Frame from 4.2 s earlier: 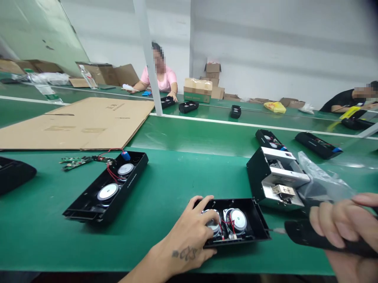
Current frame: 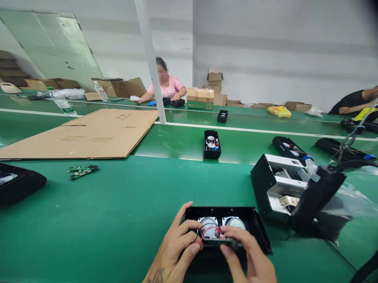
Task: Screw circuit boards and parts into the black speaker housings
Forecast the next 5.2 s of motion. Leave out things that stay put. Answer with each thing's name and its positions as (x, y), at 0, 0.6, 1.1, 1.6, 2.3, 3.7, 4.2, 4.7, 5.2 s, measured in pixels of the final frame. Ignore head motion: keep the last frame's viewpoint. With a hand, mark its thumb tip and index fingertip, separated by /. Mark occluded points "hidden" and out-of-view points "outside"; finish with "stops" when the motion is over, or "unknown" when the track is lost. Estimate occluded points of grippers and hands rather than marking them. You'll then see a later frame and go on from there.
black electric screwdriver: (316, 198) (316, 198) (316, 198) (316, 198) (316, 198) (324, 204) outside (365, 219) outside
black speaker housing: (224, 230) (220, 230) (224, 230) (226, 230) (219, 222) (223, 232) (222, 230) (221, 229) (225, 230)
small wired circuit board: (221, 242) hidden hidden hidden hidden (230, 248) stops
left hand: (196, 246)/(201, 252) (201, 251)/(208, 240) (202, 261)/(206, 245) (201, 251)/(211, 246) (209, 240)/(199, 229) (209, 260)/(203, 250) (218, 255)/(206, 246) (216, 257)/(208, 250) (220, 262)/(211, 252)
right hand: (227, 235)/(229, 231) (231, 237)/(217, 241) (229, 241)/(213, 251) (223, 256)/(209, 253) (216, 239)/(218, 227) (294, 197)/(302, 192) (340, 179)/(356, 183) (317, 210)/(319, 200) (357, 178)/outside

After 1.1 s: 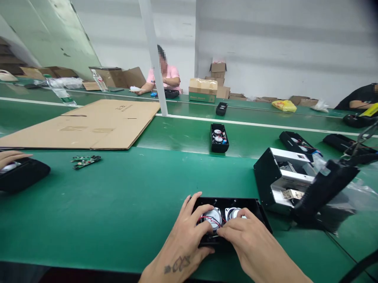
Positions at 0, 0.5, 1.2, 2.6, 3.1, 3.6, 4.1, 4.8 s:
black electric screwdriver: (324, 191) (324, 191) (324, 191) (332, 197) outside outside outside outside
black speaker housing: (227, 220) (229, 219) (223, 212) (226, 222) (226, 219) (225, 218) (228, 220) (228, 221)
left hand: (205, 247)/(210, 233) (205, 239)/(215, 235) (213, 229)/(203, 218) (213, 246)/(206, 237) (222, 243)/(210, 234) (219, 244)/(212, 238) (223, 249)/(215, 240) (221, 243)/(215, 240)
right hand: (233, 231)/(217, 239) (227, 243)/(214, 241) (220, 228)/(222, 217) (300, 190)/(309, 186) (354, 173)/(371, 177) (328, 203)/(329, 194) (376, 172)/outside (330, 202)/(337, 200)

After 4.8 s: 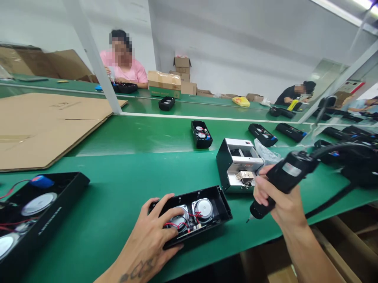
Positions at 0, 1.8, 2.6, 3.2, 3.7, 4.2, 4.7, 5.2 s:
black electric screwdriver: (281, 182) hidden (308, 208) (281, 181) (270, 153) (313, 202) (287, 201) (282, 199)
black speaker housing: (190, 215) (181, 214) (191, 213) (188, 218) stops
left hand: (183, 239)/(177, 239) (185, 241)/(183, 235) (191, 242)/(185, 232) (207, 226)/(200, 234) (206, 232)/(200, 236) (210, 233)/(201, 238) stops

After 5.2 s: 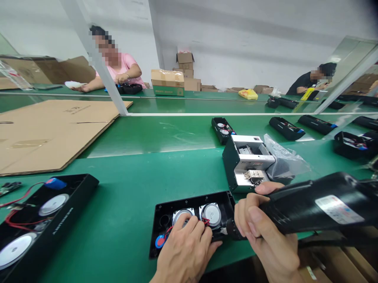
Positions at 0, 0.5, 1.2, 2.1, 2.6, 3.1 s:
black electric screwdriver: (301, 208) (302, 208) (348, 259) (328, 232) (301, 211) hidden
left hand: (218, 237)/(207, 242) (219, 236)/(207, 241) (219, 249)/(220, 252) (212, 238)/(207, 233) (208, 234)/(204, 238) (206, 233)/(205, 238)
right hand: (256, 206)/(260, 194) (255, 205)/(260, 193) (344, 252)/(338, 220) (274, 215)/(283, 200) (252, 205)/(259, 193) unknown

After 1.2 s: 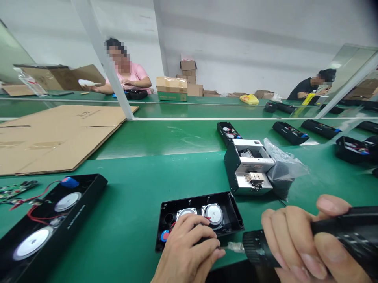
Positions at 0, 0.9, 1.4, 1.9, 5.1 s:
black electric screwdriver: (325, 237) (313, 220) (293, 204) hidden hidden
black speaker housing: (200, 219) (199, 219) (198, 218) (198, 219) (180, 135)
black speaker housing: (50, 220) (50, 220) (50, 220) (50, 220) (107, 230)
left hand: (221, 244)/(222, 248) (214, 236)/(210, 231) (211, 233)/(207, 236) (209, 231)/(208, 236) (105, 241)/(114, 231)
right hand: (325, 235)/(322, 210) (270, 209)/(278, 196) (251, 202)/(257, 191) unknown

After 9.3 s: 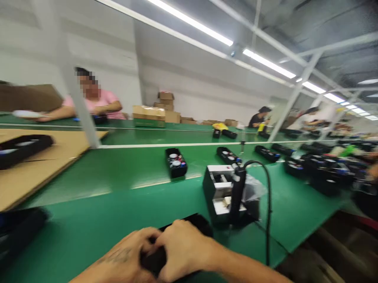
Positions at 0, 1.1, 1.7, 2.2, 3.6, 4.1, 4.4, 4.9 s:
black electric screwdriver: (237, 193) (237, 193) (237, 193) (241, 198) hidden hidden hidden (268, 215)
black speaker housing: (180, 240) (171, 255) (176, 275) (177, 275) (171, 279) (164, 273) (172, 268) (175, 271)
left hand: (152, 273)/(147, 262) outside outside outside outside outside outside outside
right hand: outside/(155, 262) (165, 278)/(155, 275) (238, 197)/(246, 184) (226, 202)/(231, 198) unknown

